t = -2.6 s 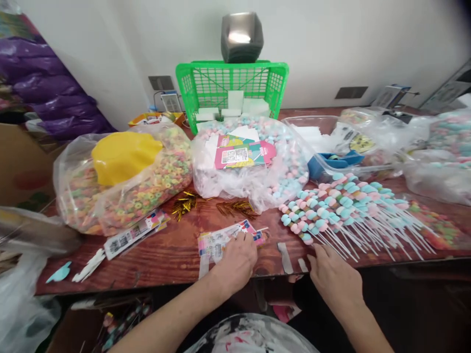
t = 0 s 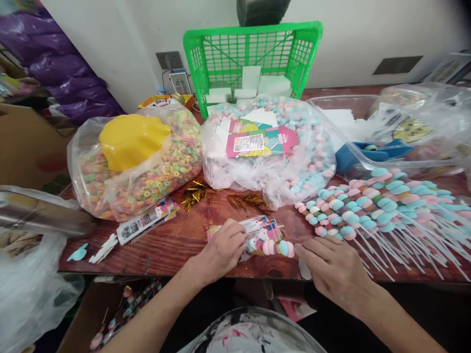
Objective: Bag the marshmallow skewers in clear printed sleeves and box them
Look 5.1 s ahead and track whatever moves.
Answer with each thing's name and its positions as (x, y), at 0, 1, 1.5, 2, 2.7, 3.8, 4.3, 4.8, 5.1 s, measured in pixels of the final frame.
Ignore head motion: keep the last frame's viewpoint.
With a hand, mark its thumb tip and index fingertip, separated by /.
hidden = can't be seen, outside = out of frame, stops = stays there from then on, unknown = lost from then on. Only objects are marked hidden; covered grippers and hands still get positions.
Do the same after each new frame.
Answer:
pastel marshmallow skewer: (272, 248) (261, 256) (253, 258) (253, 270) (235, 283) (185, 270) (192, 270) stops
clear printed sleeve: (252, 244) (261, 257) (257, 259) (252, 268) (237, 279) (180, 269) (188, 268) stops
left hand: (244, 243)/(246, 251) (284, 271)/(270, 264) (269, 268)/(272, 263) (252, 243)/(261, 237) (256, 255)/(252, 272) (191, 243)/(194, 252) (198, 243)/(199, 254) (199, 243)/(199, 251) (201, 245)/(203, 251)
right hand: (313, 256)/(295, 255) (310, 258)/(299, 269) (288, 247)/(281, 258) (262, 249)/(254, 255) (270, 250)/(257, 242) (243, 202)/(242, 205) (237, 193)/(235, 196) (230, 210)/(231, 213) (225, 213)/(223, 216)

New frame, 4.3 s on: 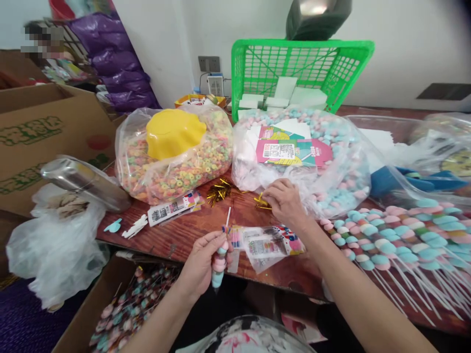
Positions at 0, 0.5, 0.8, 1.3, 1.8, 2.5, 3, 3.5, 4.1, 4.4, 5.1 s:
pastel marshmallow skewer: (219, 262) (219, 262) (221, 262) (237, 262) (267, 270) (282, 263) (293, 264) (281, 317) (277, 222) (285, 308) hidden
clear printed sleeve: (219, 259) (219, 260) (221, 260) (238, 260) (268, 269) (283, 261) (294, 263) (284, 318) (278, 222) (285, 308) hidden
gold twist tie: hidden hidden hidden (267, 200) (249, 234) (290, 249) (298, 259) (312, 309) (299, 283) (294, 271) hidden
left hand: (230, 237)/(228, 248) (232, 237)/(229, 244) (234, 239)/(231, 246) (250, 236)/(249, 246) (288, 239)/(280, 250) (301, 258)/(290, 269) (306, 269)/(295, 286) (320, 335)/(309, 329) (315, 251)/(343, 243) (293, 239)/(286, 242) (241, 266)/(245, 256)
right hand: (267, 196)/(264, 199) (257, 212)/(256, 214) (249, 214)/(246, 217) (274, 196)/(274, 202) (285, 247)/(266, 246) (300, 259)/(298, 259) (301, 271)/(296, 272) (337, 340)/(309, 322) (313, 225)/(312, 230) (290, 249)/(293, 264) (406, 259)/(410, 251)

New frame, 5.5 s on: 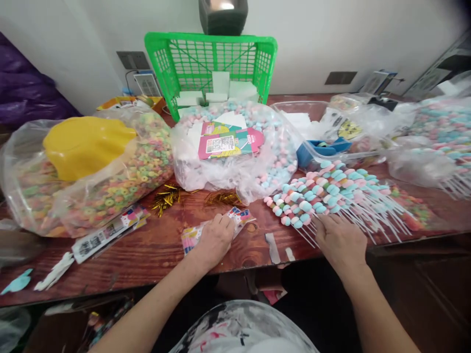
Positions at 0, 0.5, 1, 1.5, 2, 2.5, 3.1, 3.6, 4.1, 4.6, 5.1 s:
pastel marshmallow skewer: (309, 210) (305, 207) (278, 231) (271, 226) (286, 227) (256, 234) (255, 242) (248, 235) (242, 246) (237, 252) (242, 256)
clear printed sleeve: (230, 225) (230, 225) (224, 234) (218, 231) (219, 235) (220, 242) (217, 243) (216, 243) (221, 243) (220, 258) (234, 271)
left hand: (226, 232)/(232, 231) (227, 236)/(230, 238) (224, 231)/(227, 241) (224, 236)/(228, 237) (224, 235)/(227, 236) (224, 234)/(227, 235) (225, 237)/(228, 240) (221, 236)/(228, 240) (227, 246)/(227, 250) (241, 272)/(234, 257) (244, 275)/(242, 258)
right hand: (317, 218)/(317, 220) (332, 222)/(328, 216) (298, 233)/(296, 240) (291, 217)/(286, 226) (307, 227)/(307, 232) (289, 242)/(284, 244) (289, 244)/(283, 247) (281, 245)/(275, 243) (279, 242)/(272, 244) (281, 253)/(273, 254) (284, 252)/(278, 256)

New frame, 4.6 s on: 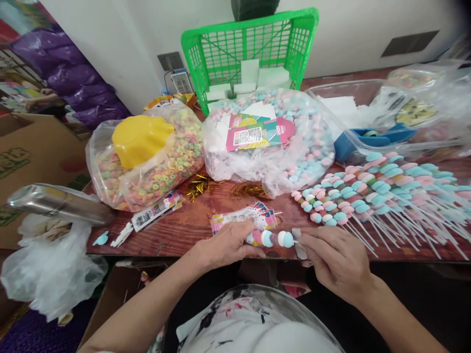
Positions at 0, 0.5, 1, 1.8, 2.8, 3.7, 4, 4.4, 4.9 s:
pastel marshmallow skewer: (262, 238) (268, 243) (266, 256) (267, 256) (269, 249) (263, 242) (260, 244) (261, 254) (255, 243)
clear printed sleeve: (250, 238) (255, 244) (257, 257) (260, 256) (251, 249) (254, 241) (253, 242) (254, 251) (232, 236)
left hand: (266, 257)/(258, 243) (269, 261)/(266, 245) (283, 293)/(272, 271) (283, 272)/(269, 262) (264, 286)/(278, 251) (260, 240)/(263, 239) (260, 248)/(256, 243) (269, 276)/(256, 259) (252, 250)/(257, 233)
right hand: (310, 245)/(300, 245) (314, 244)/(306, 248) (312, 249)/(305, 254) (312, 260)/(300, 264) (314, 244)/(305, 253) (299, 246)/(297, 257) (299, 255)/(295, 264) (305, 271)/(293, 274) (293, 247)/(290, 259)

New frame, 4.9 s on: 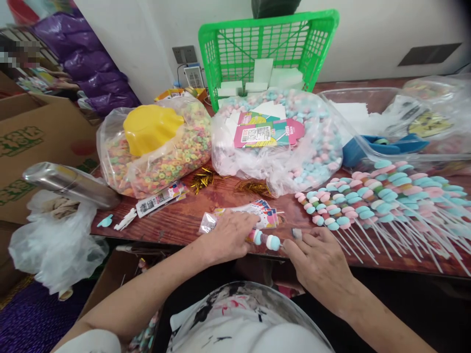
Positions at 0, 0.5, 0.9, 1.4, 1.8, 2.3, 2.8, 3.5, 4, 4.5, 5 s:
pastel marshmallow skewer: (255, 237) (261, 246) (270, 256) (269, 249) (267, 252) (268, 258) (275, 206) (250, 206) (248, 205) (248, 203) (264, 234)
clear printed sleeve: (233, 229) (250, 247) (260, 264) (257, 245) (260, 250) (262, 260) (253, 195) (235, 193) (235, 191) (239, 185) (265, 230)
left hand: (252, 245)/(258, 228) (255, 271)/(255, 260) (272, 314)/(259, 277) (267, 255)/(262, 250) (278, 271)/(264, 256) (276, 296)/(268, 269) (259, 221)/(263, 211) (235, 174)/(240, 191) (251, 185)/(250, 200) (261, 193)/(256, 212) (274, 255)/(254, 257)
right hand: (293, 244)/(290, 256) (302, 248)/(290, 242) (310, 258)/(296, 251) (314, 273)/(297, 268) (308, 260)/(298, 266) (301, 254)/(289, 251) (301, 220)/(296, 225) (274, 224)/(266, 217) (259, 212)/(261, 225) (258, 217)/(257, 224) (273, 237)/(254, 234)

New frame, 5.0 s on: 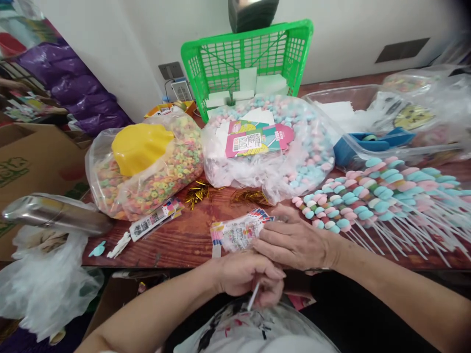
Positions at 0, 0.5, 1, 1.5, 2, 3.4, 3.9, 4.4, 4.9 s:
pastel marshmallow skewer: (265, 250) (292, 264) (245, 255) (197, 224) (227, 218) (268, 226) (313, 337) outside (244, 245)
clear printed sleeve: (265, 245) (297, 266) (245, 255) (200, 218) (228, 211) (273, 220) (318, 340) outside (243, 252)
gold twist tie: hidden hidden hidden hidden (237, 195) (256, 239) (275, 294) (256, 250) (244, 220)
left hand: (277, 273)/(256, 278) (261, 268)/(263, 269) (237, 257)/(232, 274) (191, 239)/(193, 248) (222, 232)/(222, 245) (256, 240)/(254, 258) (277, 312)/(272, 318) (274, 328)/(264, 333) (249, 211)/(257, 198)
right hand: (274, 253)/(255, 251) (277, 265)/(250, 231) (251, 251)/(246, 254) (231, 204)/(231, 209) (240, 198)/(237, 199) (262, 247)/(265, 252) (297, 310)/(274, 309) (284, 334)/(279, 335) (251, 216)/(255, 227)

